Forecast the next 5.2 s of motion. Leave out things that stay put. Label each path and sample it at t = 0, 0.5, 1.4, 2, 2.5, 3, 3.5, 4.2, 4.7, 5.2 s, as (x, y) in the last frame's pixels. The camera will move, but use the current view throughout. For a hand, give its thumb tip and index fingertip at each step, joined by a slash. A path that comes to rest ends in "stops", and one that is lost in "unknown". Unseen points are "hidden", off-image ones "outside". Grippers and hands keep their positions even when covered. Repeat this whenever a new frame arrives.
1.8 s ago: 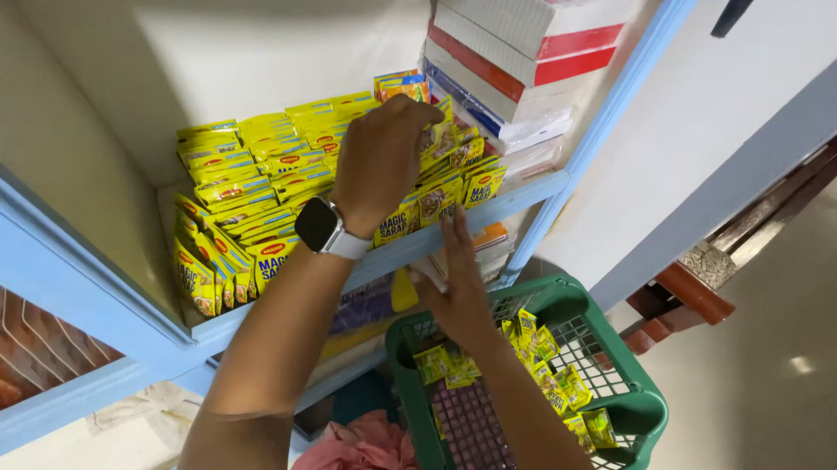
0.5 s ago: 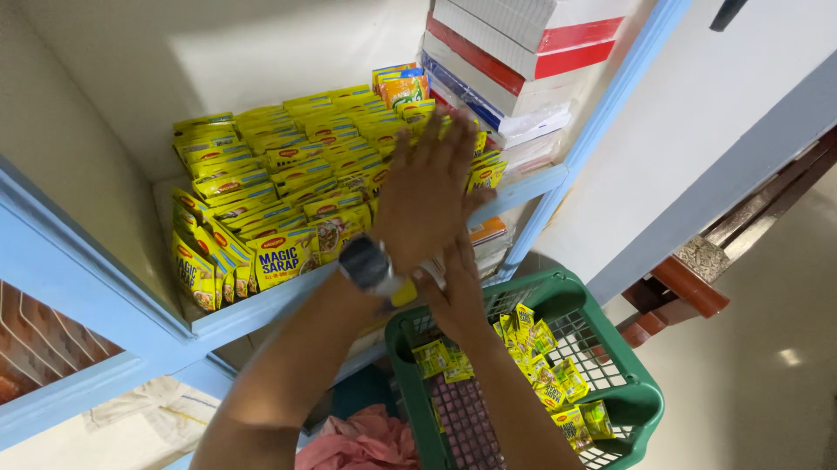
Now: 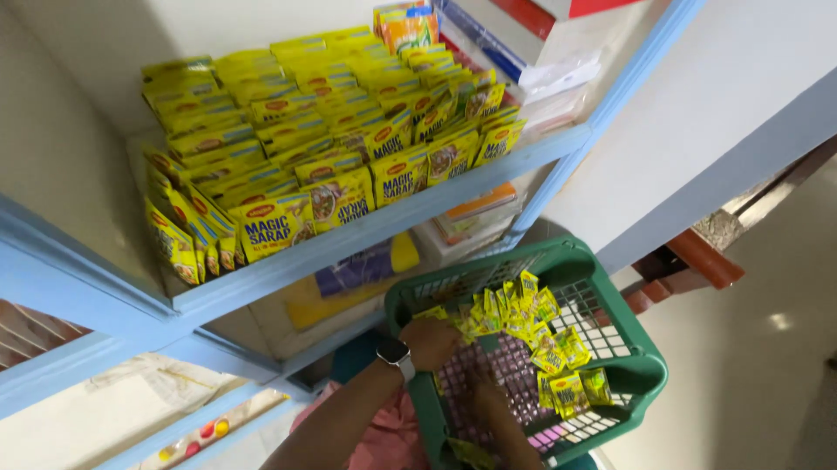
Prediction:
yellow Magic Sarap sachet: (460, 334) (460, 334) (452, 319) (450, 320) (469, 324) (529, 266) (436, 87) hidden hidden hidden
left hand: (453, 348)/(451, 347) (459, 342)/(457, 341) (452, 350)/(449, 348) (455, 352)/(450, 351) (453, 339)/(461, 313) (488, 281)/(511, 267) (428, 104)/(441, 98) (443, 119)/(452, 100) (533, 217)/(536, 140) (449, 360)/(447, 352)
right hand: (457, 385)/(466, 357) (456, 375)/(460, 344) (460, 365)/(465, 332) (459, 369)/(462, 330) (487, 338)/(487, 323) (514, 338)/(521, 311) (505, 350)/(511, 324) (499, 359)/(501, 338) (494, 365)/(497, 346) (455, 383)/(454, 362)

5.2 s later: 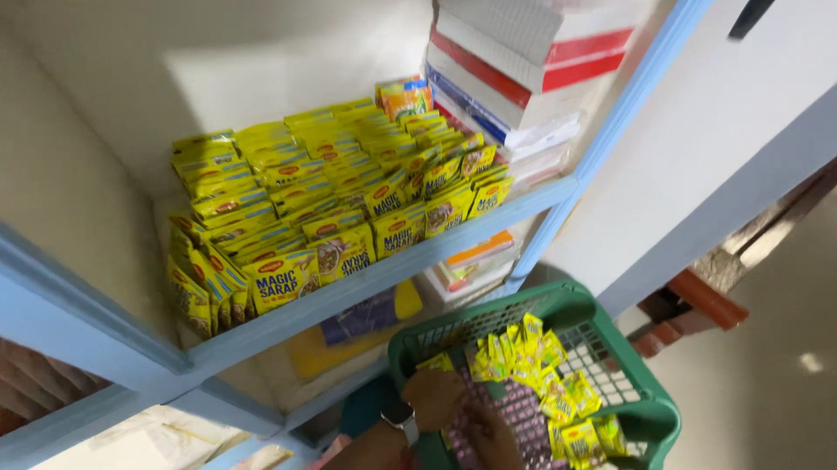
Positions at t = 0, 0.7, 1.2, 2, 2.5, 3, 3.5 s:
yellow Magic Sarap sachet: hidden (560, 384) (560, 384) (560, 384) (553, 380) (502, 392) (476, 409)
left hand: (459, 401)/(457, 393) (466, 391)/(459, 385) (466, 391)/(461, 386) (465, 388)/(460, 385) (462, 389)/(459, 388) (468, 395)/(471, 381) (471, 419)/(489, 378)
right hand: (466, 426)/(465, 404) (469, 447)/(488, 403) (471, 452)/(494, 407) (470, 450)/(492, 403) (542, 422)/(548, 393) (530, 418)/(536, 399) (497, 432)/(486, 404)

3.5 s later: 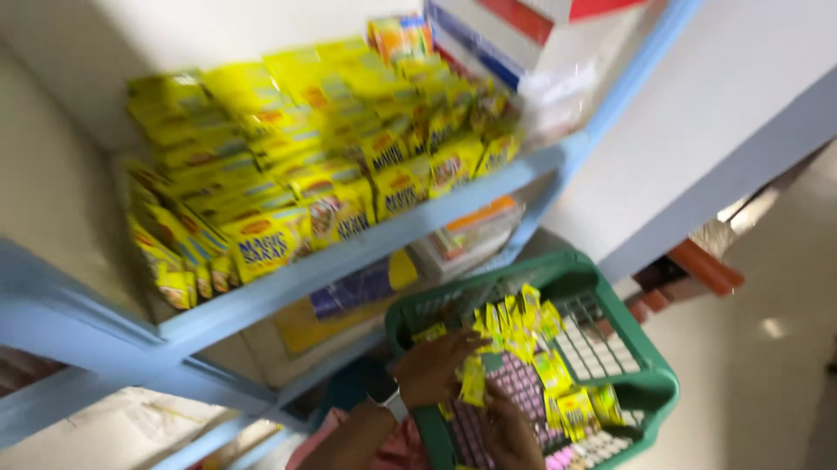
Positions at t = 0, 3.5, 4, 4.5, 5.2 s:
right hand: (490, 399)/(479, 372) (403, 151)/(400, 92) (470, 166)/(487, 110) (486, 153)/(489, 102) (493, 356)/(518, 322)

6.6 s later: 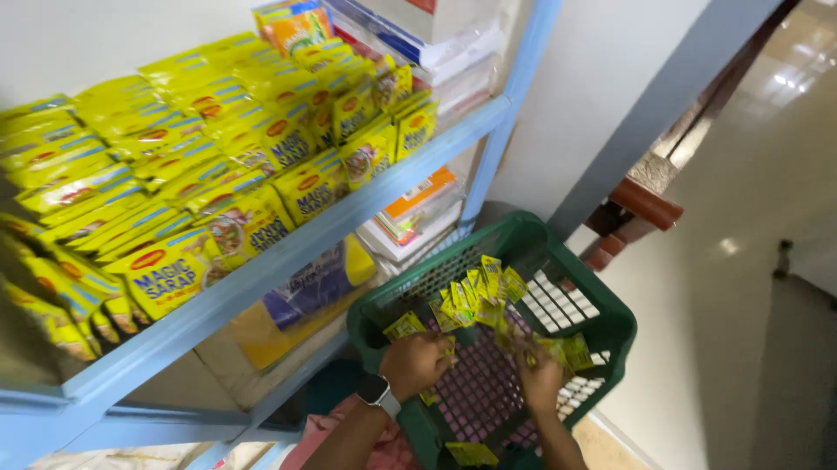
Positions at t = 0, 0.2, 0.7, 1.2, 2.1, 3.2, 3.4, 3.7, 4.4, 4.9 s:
yellow Magic Sarap sachet: (513, 341) (465, 370) (417, 224) (294, 105) hidden (295, 135) stops
yellow Magic Sarap sachet: hidden hidden hidden hidden hidden (557, 360) (557, 360) (557, 360) (539, 361) (494, 378)
left hand: (455, 363)/(448, 348) (456, 364)/(458, 335) (396, 245)/(403, 206) (295, 120)/(295, 63) (357, 182)/(318, 112) (467, 361)/(470, 327) (457, 388)/(455, 366) (459, 394)/(454, 377) (458, 388)/(453, 373) (461, 353)/(460, 329)
right hand: (513, 353)/(512, 337) (488, 371)/(487, 363) (460, 333)/(463, 329) (451, 340)/(452, 335) (457, 344)/(457, 337) (452, 416)/(446, 401) (473, 408)/(470, 388) (522, 391)/(529, 371) (529, 380)/(535, 358) (469, 418)/(465, 386)

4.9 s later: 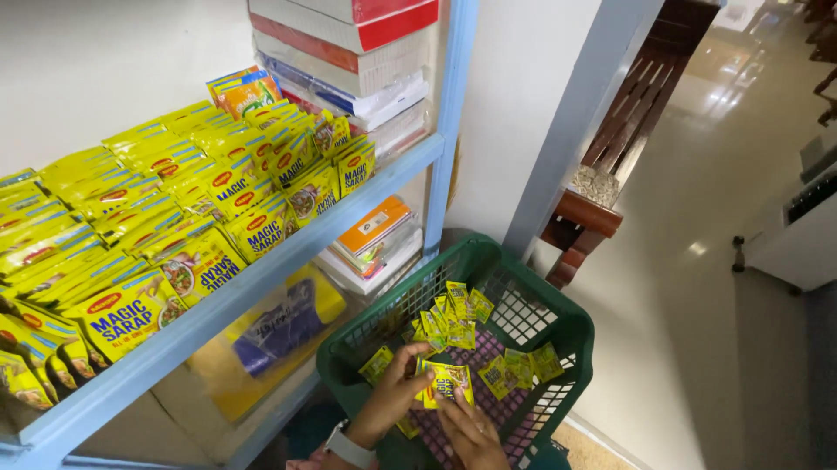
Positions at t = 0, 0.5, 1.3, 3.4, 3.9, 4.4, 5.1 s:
yellow Magic Sarap sachet: (447, 385) (436, 416) (444, 398) (343, 95) (351, 125) hidden hidden
left hand: (432, 373)/(430, 350) (436, 388)/(423, 362) (416, 406)/(426, 382) (334, 97)/(346, 91) (350, 109)/(348, 113) (347, 123)/(349, 131) (371, 144)/(355, 112)

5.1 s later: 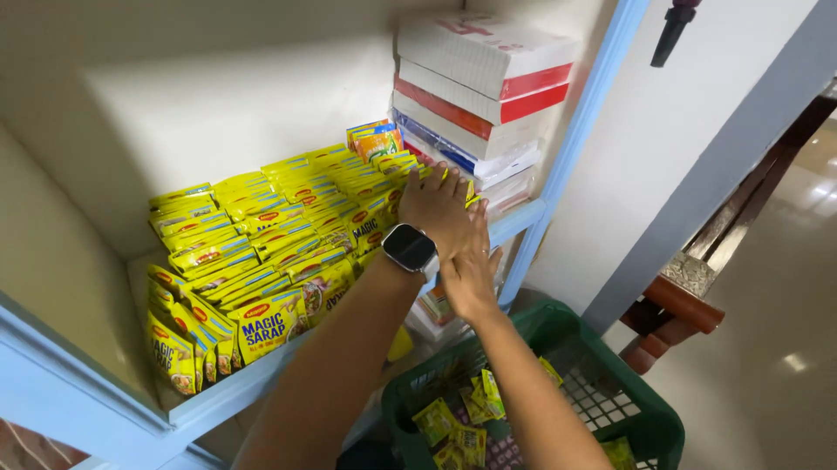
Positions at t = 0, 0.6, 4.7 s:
left hand: (478, 207)/(466, 177) (530, 358)/(528, 305) (454, 252)/(463, 235)
right hand: (437, 252)/(463, 211) (467, 294)/(491, 255) unknown

